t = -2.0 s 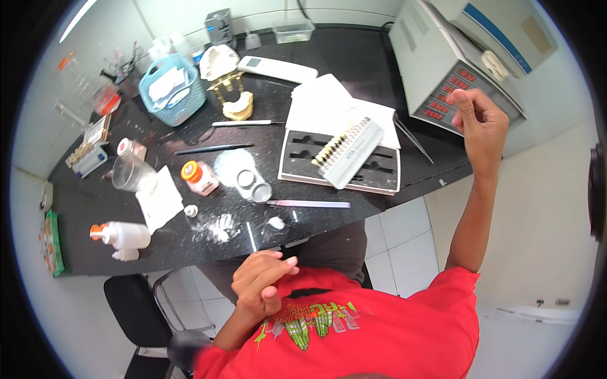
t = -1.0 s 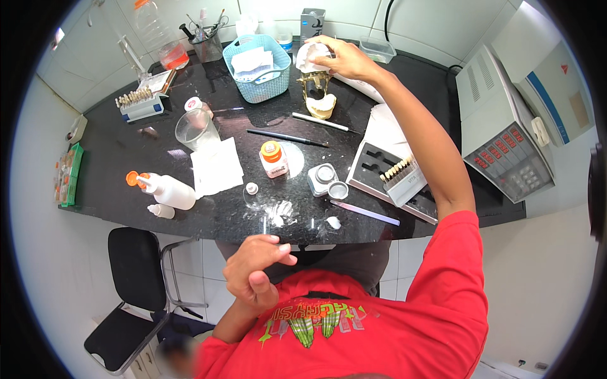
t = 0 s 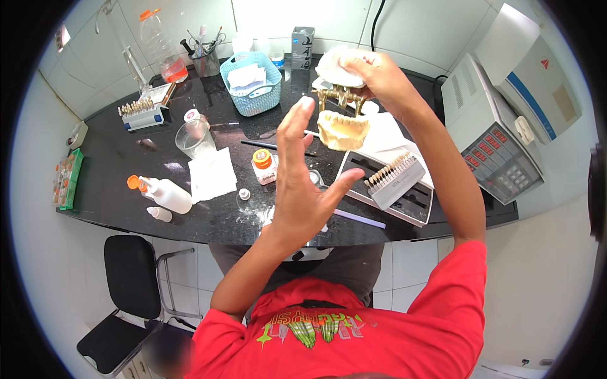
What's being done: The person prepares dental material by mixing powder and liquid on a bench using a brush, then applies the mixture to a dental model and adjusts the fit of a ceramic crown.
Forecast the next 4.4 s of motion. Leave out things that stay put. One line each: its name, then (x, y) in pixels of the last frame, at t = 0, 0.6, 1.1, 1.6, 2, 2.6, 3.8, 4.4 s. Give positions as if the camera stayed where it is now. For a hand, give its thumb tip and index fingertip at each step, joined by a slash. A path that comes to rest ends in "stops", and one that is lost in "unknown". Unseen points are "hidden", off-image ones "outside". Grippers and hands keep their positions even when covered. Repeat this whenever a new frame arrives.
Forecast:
brass articulator with white and yellow dental casts: (341, 99) (337, 135) (342, 149) (345, 152) (347, 159) (359, 169) (330, 177) (236, 250)
left hand: (361, 171)/(309, 103) (370, 185)/(339, 121) (376, 194)/(349, 137) (378, 193)/(350, 140) (382, 196)/(359, 145) (397, 206)/(380, 155) (354, 225)/(328, 167) (274, 302)/(245, 274)
right hand: (340, 61)/(334, 70) (329, 97)/(323, 109) (327, 109)/(323, 123) (329, 120)/(324, 132) (334, 120)/(324, 140) (340, 129)/(324, 138) (336, 129)/(333, 125) (252, 208)/(267, 159)

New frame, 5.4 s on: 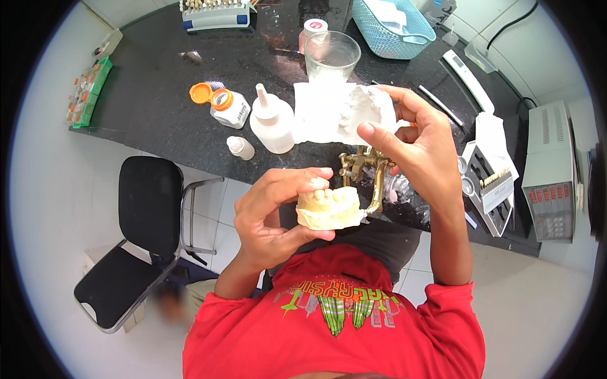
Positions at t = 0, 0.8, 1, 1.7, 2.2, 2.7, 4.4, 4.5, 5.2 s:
brass articulator with white and yellow dental casts: (358, 163) (338, 155) (336, 149) (321, 137) (326, 137) (343, 144) (356, 148) (355, 148) (348, 143)
dark blue brush: (401, 99) (401, 99) (401, 99) (401, 99) (398, 97) (418, 91) (472, 252) (484, 249) (428, 105)
left hand: (337, 235)/(316, 181) (317, 210)/(306, 185) (314, 205)/(309, 182) (297, 189)/(306, 181) (311, 194)/(312, 178) (334, 201)/(340, 175) (369, 212)/(323, 150) (367, 212)/(323, 151) (361, 200)/(329, 149)
right hand: (358, 126)/(370, 96) (339, 134)/(361, 83) (338, 136)/(360, 81) (356, 139)/(381, 81) (426, 115)/(429, 106) (441, 109)/(442, 100) (448, 238)/(461, 233) (463, 237)/(474, 231) (440, 118)/(436, 104)

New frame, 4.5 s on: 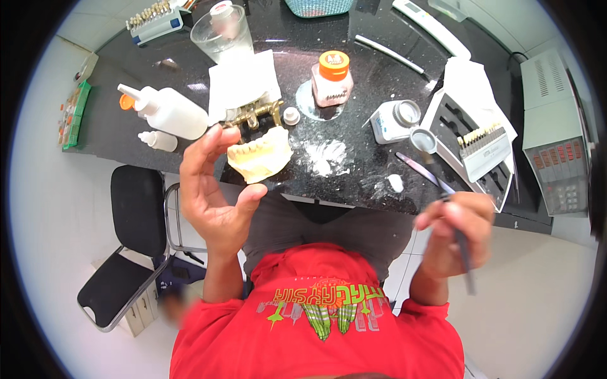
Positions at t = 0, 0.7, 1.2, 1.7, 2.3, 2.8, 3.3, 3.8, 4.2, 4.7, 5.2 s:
dark blue brush: (459, 232) (372, 55) (380, 66) stops
lilac mixing spatula: (426, 173) (426, 173) (430, 176) (465, 198) (237, 7) (239, 11) (235, 13) outside (489, 96) (504, 194) (443, 223)
pink powder jar with orange flip cap: (332, 80) (332, 80) (332, 80) (332, 80) (332, 80) (332, 80) (332, 80) (332, 80) (330, 73) (368, 100) (401, 233)
left hand: (274, 188)/(213, 127) (274, 175)/(224, 123) (279, 182)/(229, 127) (250, 200)/(183, 160) (199, 208)/(176, 194) (114, 172)/(99, 157) (94, 162)/(83, 145) (266, 198)/(251, 175) (336, 90)/(331, 39) (376, 141)/(384, 77) (402, 255)/(413, 212)
right hand: (429, 214)/(443, 205) (393, 68)/(385, 53) (457, 183)/(455, 169) (471, 194)/(474, 187) outside (240, 8)/(245, 0) (232, 3)/(238, 1) outside (511, 109)/(502, 100) (499, 203)/(491, 188) (427, 228)/(436, 209)

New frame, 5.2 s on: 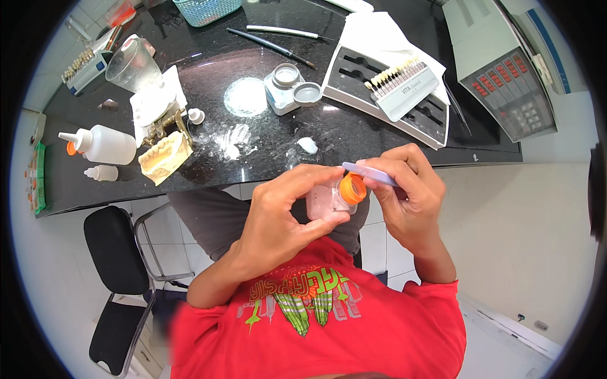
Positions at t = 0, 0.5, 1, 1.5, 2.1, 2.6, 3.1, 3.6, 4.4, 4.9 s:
lilac mixing spatula: (374, 173) (402, 166) (384, 206) (403, 220) (334, 206) (352, 196) (382, 158) stops
pink powder jar with orange flip cap: (335, 197) (302, 187) (280, 208) (293, 207) (300, 211) (293, 200) (268, 188) (244, 118) (236, 60) (240, 64)
left hand: (342, 218)/(338, 171) (317, 210)/(297, 159) (301, 231)/(265, 184) (308, 229)/(282, 173) (315, 236)/(269, 166) (311, 229)/(258, 157) (282, 207)/(240, 150) (258, 126)/(204, 76) (245, 75)/(235, 33) (96, 154)/(68, 158)
right hand: (357, 183)/(360, 161) (404, 173)/(405, 158) (383, 210)/(384, 208) (405, 224)/(408, 214) (348, 212)/(338, 201) (370, 203)/(373, 194) (391, 166)/(393, 156) stops

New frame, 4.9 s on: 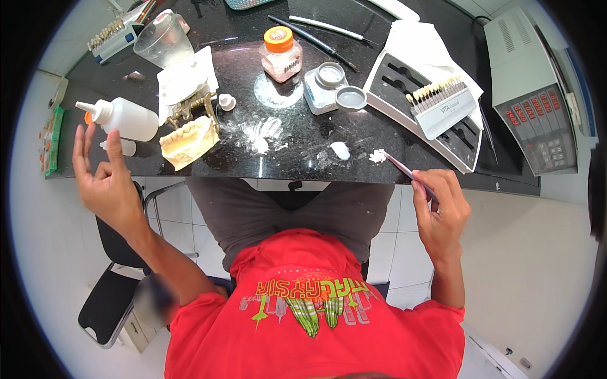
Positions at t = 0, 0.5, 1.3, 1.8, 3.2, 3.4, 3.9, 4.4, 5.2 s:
lilac mixing spatula: (410, 174) (417, 179) (426, 183) (428, 182) (395, 178) (407, 179) (389, 178) (394, 182) (382, 181)
white squeeze bottle with nozzle: (128, 118) (91, 153) (315, 209) (322, 203) (129, 251) (87, 235) (79, 218) (66, 195) (77, 154)
left hand: (114, 128)/(84, 128) (94, 148)/(69, 149) (328, 223)/(312, 177) (333, 219)/(313, 170) (117, 283)/(83, 221) (76, 247)/(64, 228) (72, 220)/(66, 221) (63, 193)/(56, 199) (75, 153)/(67, 160)
right hand: (418, 183)/(420, 174) (421, 186)/(423, 177) (429, 189)/(433, 180) (432, 189)/(435, 180) (405, 191)/(406, 179) (412, 188)/(412, 177) (399, 193)/(400, 180) (403, 192)/(403, 180) (389, 202)/(390, 184)

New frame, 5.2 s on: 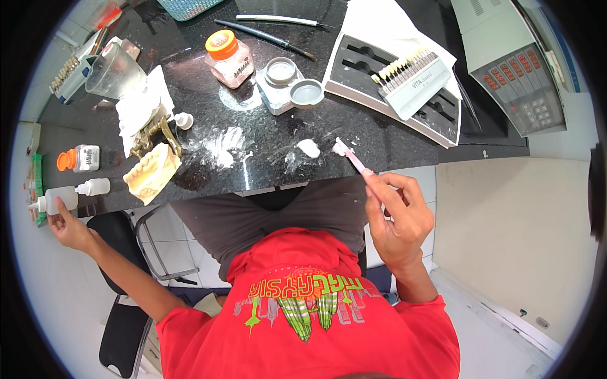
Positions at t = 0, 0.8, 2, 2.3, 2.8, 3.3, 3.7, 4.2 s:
lilac mixing spatula: (361, 169) (366, 170) (374, 172) (376, 172) (374, 168) (370, 173) (367, 171) (364, 165)
left hand: (58, 197)/(52, 206) (75, 205)/(62, 221) (249, 187)/(245, 181) (249, 190)/(245, 182) (250, 187)/(246, 184) (253, 189)/(249, 182) stops
right hand: (372, 189)/(370, 172) (378, 189)/(373, 171) (380, 190)/(375, 173) (388, 192)/(382, 174) (388, 184)/(381, 166) (379, 186)/(375, 166) (382, 189)/(374, 167) (385, 183)/(373, 162)

